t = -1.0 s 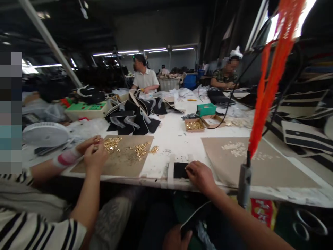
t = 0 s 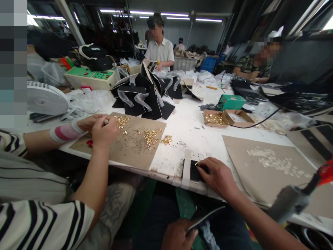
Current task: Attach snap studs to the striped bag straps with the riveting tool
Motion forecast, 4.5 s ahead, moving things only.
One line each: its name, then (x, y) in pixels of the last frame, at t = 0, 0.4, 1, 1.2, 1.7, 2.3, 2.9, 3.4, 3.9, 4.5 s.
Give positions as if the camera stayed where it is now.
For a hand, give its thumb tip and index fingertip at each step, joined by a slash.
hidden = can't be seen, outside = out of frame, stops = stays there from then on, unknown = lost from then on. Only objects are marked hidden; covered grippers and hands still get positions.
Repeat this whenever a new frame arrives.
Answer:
beige bag panel with black straps: (206, 221) (204, 220) (204, 222) (204, 221) (204, 222) (209, 231) (210, 235) outside (218, 237) (204, 215)
left hand: (198, 233)/(198, 235) (127, 137)/(137, 145) (125, 142)/(131, 153) (125, 141)/(129, 156) (111, 132)/(118, 146) (152, 155)/(153, 153) outside/(216, 236) (217, 216)/(193, 178) (206, 196)/(197, 187) (198, 174)/(195, 168)
right hand: (201, 167)/(199, 166) (202, 165)/(196, 165) (194, 168)/(197, 171) (194, 168)/(195, 169) (195, 168)/(191, 168) (195, 169)/(191, 168) outside/(215, 218) (246, 227)/(224, 210) (221, 199)/(212, 199) (203, 171)/(203, 175)

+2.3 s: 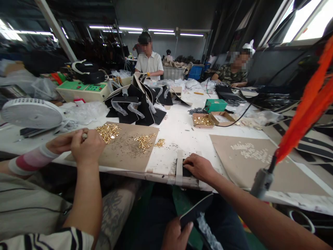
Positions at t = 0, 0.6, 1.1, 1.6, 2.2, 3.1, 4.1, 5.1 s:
beige bag panel with black straps: (198, 214) (198, 213) (218, 236) (206, 218) (195, 204) (192, 193) (189, 183) (188, 181)
left hand: (146, 157)/(148, 155) (206, 228)/(204, 218) (201, 197)/(183, 172) (194, 186)/(188, 181) (188, 169)/(186, 165) (183, 163)/(183, 163) (183, 160)/(186, 159) (182, 161)/(184, 159)
right hand: (187, 167)/(184, 166) outside/(201, 200) (223, 202)/(209, 195) (206, 186)/(201, 189) (192, 167)/(193, 170) (189, 161)/(191, 166) stops

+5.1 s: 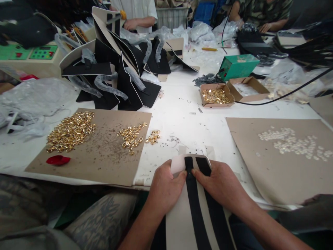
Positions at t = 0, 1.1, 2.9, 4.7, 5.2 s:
beige bag panel with black straps: (195, 207) (215, 247) outside outside outside
grey riveting tool with orange cord: (312, 214) (312, 214) (312, 214) hidden (227, 149)
left hand: (185, 171)/(188, 166) (192, 180)/(193, 174) (195, 187)/(192, 176) (194, 185)/(193, 177) (197, 189)/(193, 178)
right hand: (195, 169)/(198, 176) (200, 170)/(197, 167) outside/(324, 243) unknown

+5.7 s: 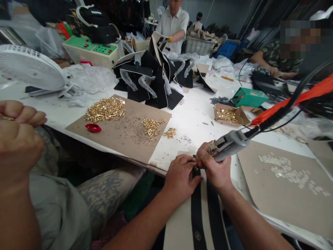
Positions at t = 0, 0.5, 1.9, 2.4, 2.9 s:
beige bag panel with black straps: (197, 217) (199, 222) hidden hidden outside
grey riveting tool with orange cord: (227, 146) (215, 146) (267, 185) stops
right hand: (200, 152)/(205, 160) (192, 155)/(197, 157) unknown

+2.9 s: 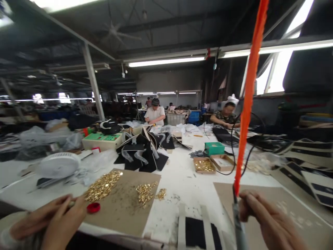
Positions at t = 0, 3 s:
right hand: (250, 199)/(247, 210) outside

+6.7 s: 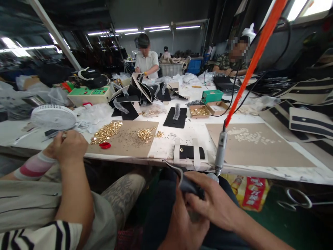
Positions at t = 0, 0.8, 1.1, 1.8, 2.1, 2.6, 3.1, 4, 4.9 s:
beige bag panel with black straps: (185, 184) (189, 188) (186, 179) (184, 171) (185, 172) (188, 157) (185, 158) (184, 174) (186, 177)
right hand: (188, 194)/(184, 185) (187, 163)/(187, 167) (185, 147)/(187, 152) (184, 147)/(186, 149) (184, 147)/(186, 148) (191, 145)/(190, 135) (240, 137)/(237, 135) (243, 135)/(243, 137) (182, 150)/(183, 152)

